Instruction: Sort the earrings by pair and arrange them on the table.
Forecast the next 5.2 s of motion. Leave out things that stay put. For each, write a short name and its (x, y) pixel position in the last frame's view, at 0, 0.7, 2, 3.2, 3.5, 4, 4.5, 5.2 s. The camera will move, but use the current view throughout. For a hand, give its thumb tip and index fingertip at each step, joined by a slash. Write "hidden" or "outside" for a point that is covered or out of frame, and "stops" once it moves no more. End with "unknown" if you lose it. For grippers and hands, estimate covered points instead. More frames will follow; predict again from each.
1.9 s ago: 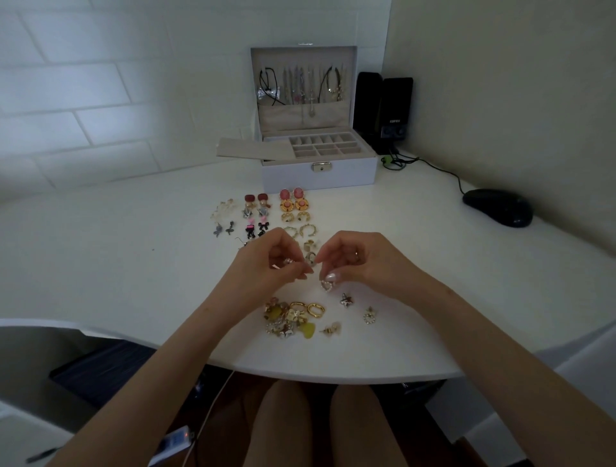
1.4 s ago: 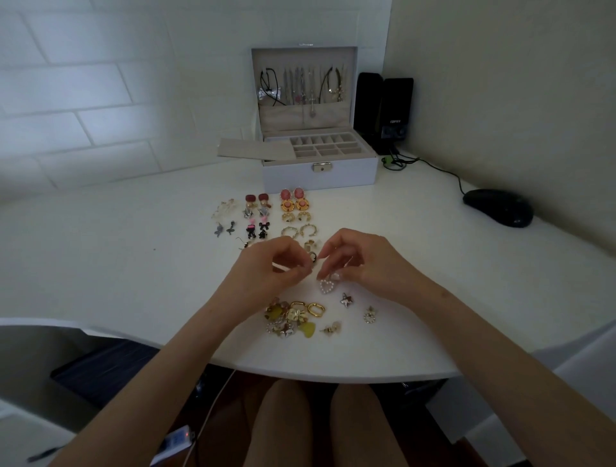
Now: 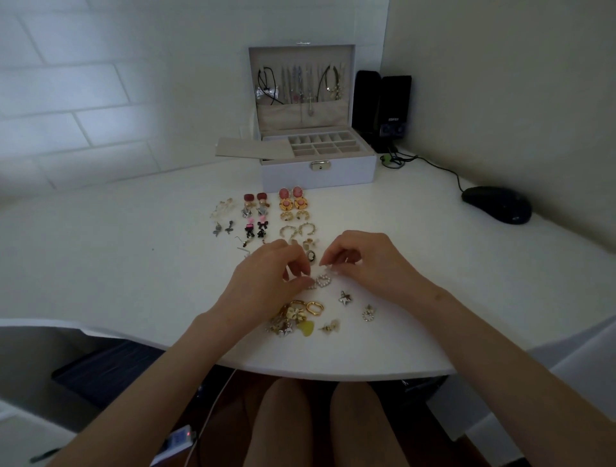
pearl heart earring: (323, 280) (326, 279) (320, 265) (328, 270) (336, 271) (314, 270) (233, 238) (223, 243)
pearl heart earring: (312, 284) (308, 281) (307, 273) (312, 279) (306, 274) (295, 266) (203, 247) (210, 249)
left hand: (313, 277)/(308, 274) (314, 267)/(310, 264) (309, 263)/(305, 267) (314, 266)/(316, 262) (312, 264)/(314, 262) (290, 255)/(294, 251) (201, 237)/(202, 235) (207, 237)/(210, 228)
right hand: (334, 270)/(323, 266) (324, 268)/(323, 260) (331, 264)/(328, 261) (331, 265)/(323, 258) (329, 265)/(325, 256) (308, 267)/(308, 259) (238, 234)/(229, 226) (223, 239)/(215, 227)

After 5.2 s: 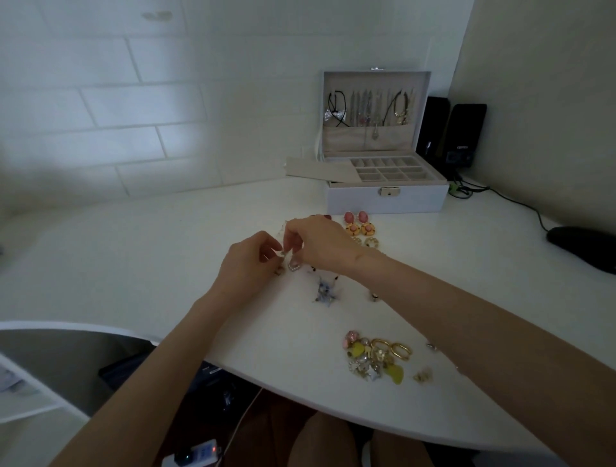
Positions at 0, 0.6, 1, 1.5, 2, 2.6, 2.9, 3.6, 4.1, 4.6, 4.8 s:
pearl heart earring: (279, 270) (280, 261) (274, 246) (275, 265) (280, 268) (285, 273) (282, 272) (282, 272) (280, 266) stops
left hand: (277, 258)/(280, 248) (277, 260)/(272, 263) (274, 249)/(271, 252) (274, 260)/(272, 274) (268, 267)/(281, 261) (283, 269)/(287, 262) (283, 269)/(285, 260) (289, 275)/(294, 262) (276, 273)/(285, 259) (277, 281)/(288, 267) (277, 281)/(287, 267)
right hand: (293, 261)/(286, 248) (291, 245)/(276, 244) (281, 256)/(272, 240) (283, 258)/(271, 244) (291, 251)/(271, 239) (307, 254)/(293, 266) (316, 247)/(291, 257) (329, 243)/(303, 247) (328, 242)/(302, 243) (319, 235)/(295, 238) (316, 242)/(292, 245)

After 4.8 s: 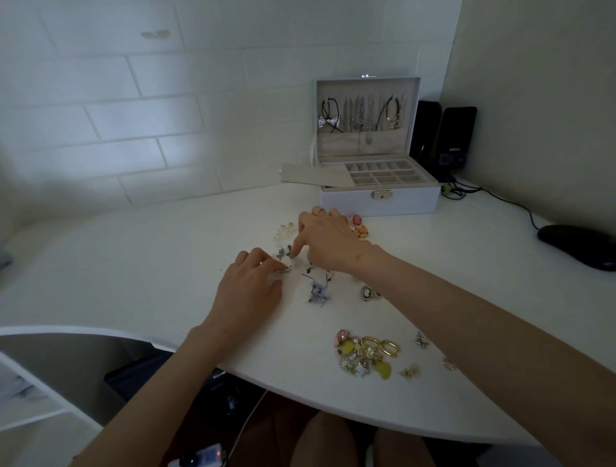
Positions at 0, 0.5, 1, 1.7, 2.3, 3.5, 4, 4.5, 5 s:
pink star earring: (422, 340) (422, 340) (422, 340) (422, 340) (427, 318) (380, 293) hidden hidden hidden
left hand: (272, 284)/(282, 270) (276, 279)/(284, 266) (273, 274)/(278, 259) (369, 365)/(367, 324) (414, 324)/(410, 301) (379, 295)/(390, 289) (338, 296)/(335, 299) (341, 304)/(342, 304) (349, 309)/(346, 309)
right hand: (309, 245)/(286, 249) (310, 247)/(284, 249) (319, 243)/(289, 245) (417, 307)/(400, 305) (425, 316)/(423, 316) (408, 341)/(403, 331) (350, 355)/(346, 350) (367, 355)/(348, 352) (375, 384)/(369, 374)

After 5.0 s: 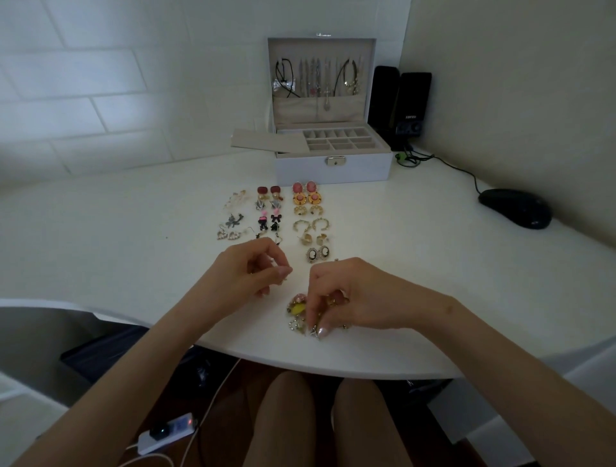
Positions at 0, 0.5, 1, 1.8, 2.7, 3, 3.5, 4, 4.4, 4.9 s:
pink star earring: hidden (290, 268) hidden hidden (208, 208) (198, 194) stops
pink star earring: (315, 331) (321, 313) (314, 307) (317, 295) (230, 207) (215, 189) (211, 192) stops
yellow pear-shaped earring: (327, 320) (328, 313) (324, 314) (314, 330) stops
left hand: (290, 268)/(287, 269) (296, 278)/(294, 270) (299, 269)/(298, 260) (293, 267)/(292, 271) (204, 206)/(210, 204) (198, 193)/(198, 189) (202, 191)/(205, 188) (190, 185)/(198, 183) (185, 189)/(198, 178) (198, 191)/(203, 192)
right hand: (311, 336)/(305, 327) (315, 313)/(315, 307) (313, 306)/(316, 304) (315, 293)/(321, 290) (230, 207)/(231, 202) (214, 191)/(211, 183) (214, 193)/(211, 181) (221, 182)/(210, 175) (229, 187)/(224, 185) (236, 195)/(232, 192)

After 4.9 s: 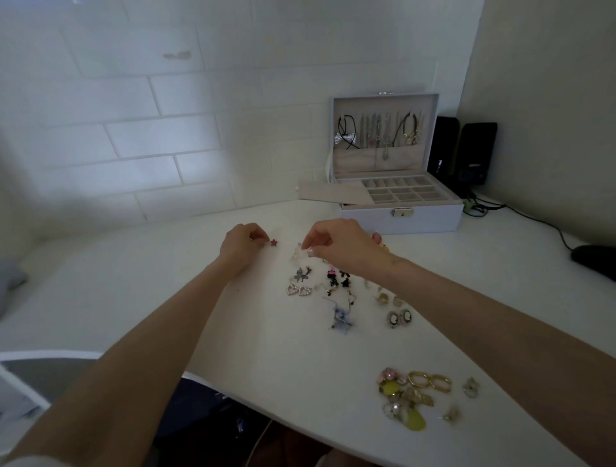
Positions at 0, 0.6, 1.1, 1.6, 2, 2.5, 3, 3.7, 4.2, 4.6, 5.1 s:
round pink gem earring: (389, 374) (389, 374) (389, 374) (385, 373) (382, 373) (386, 347) (380, 347) (365, 329) (272, 278) (254, 264) (264, 255)
round pink gem earring: hidden hidden hidden hidden hidden hidden (428, 401) (391, 340) (300, 275) (271, 259) (273, 254)
left hand: (262, 240)/(267, 241) (260, 244)/(262, 235) (322, 280)/(317, 270) (391, 375)/(382, 362) (381, 375)/(384, 364) (391, 342)/(384, 335) (382, 335)/(386, 338) (364, 319)/(370, 316) (276, 273)/(273, 267) (258, 256)/(259, 256) (266, 246)/(265, 244)
right hand: (310, 250)/(305, 247) (309, 252)/(303, 249) (351, 296)/(344, 287) (389, 379)/(383, 368) (385, 379)/(383, 366) (384, 355)/(385, 342) (426, 415)/(413, 393) (383, 329)/(389, 324) (301, 275)/(296, 264) (268, 263)/(267, 251) (276, 246)/(270, 241)

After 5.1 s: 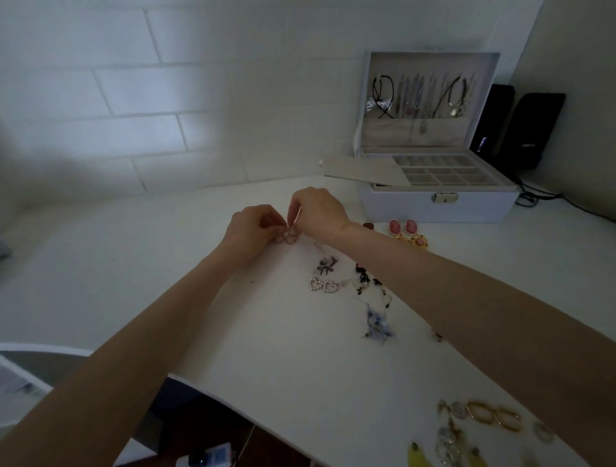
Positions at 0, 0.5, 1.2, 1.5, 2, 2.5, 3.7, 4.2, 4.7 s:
yellow pear-shaped earring: (418, 457) (418, 457) (418, 457) hidden hidden hidden (288, 261) (274, 247) (277, 247)
yellow pear-shaped earring: (476, 460) (476, 460) (476, 460) (476, 460) (476, 460) (479, 456) (315, 266) (293, 245) (295, 246)
left hand: (284, 228)/(282, 226) (276, 221)/(275, 219) (401, 380)/(377, 367) outside/(437, 434) (437, 454)/(431, 429) (436, 445)/(424, 434) (291, 271)/(288, 257) (276, 247)/(270, 236) (277, 243)/(275, 233)
right hand: (294, 228)/(289, 223) (293, 224)/(292, 216) (381, 324)/(376, 320) (453, 454)/(438, 438) (452, 435)/(448, 424) (472, 443)/(487, 443) (305, 263)/(309, 252) (287, 246)/(285, 240) (295, 237)/(288, 229)

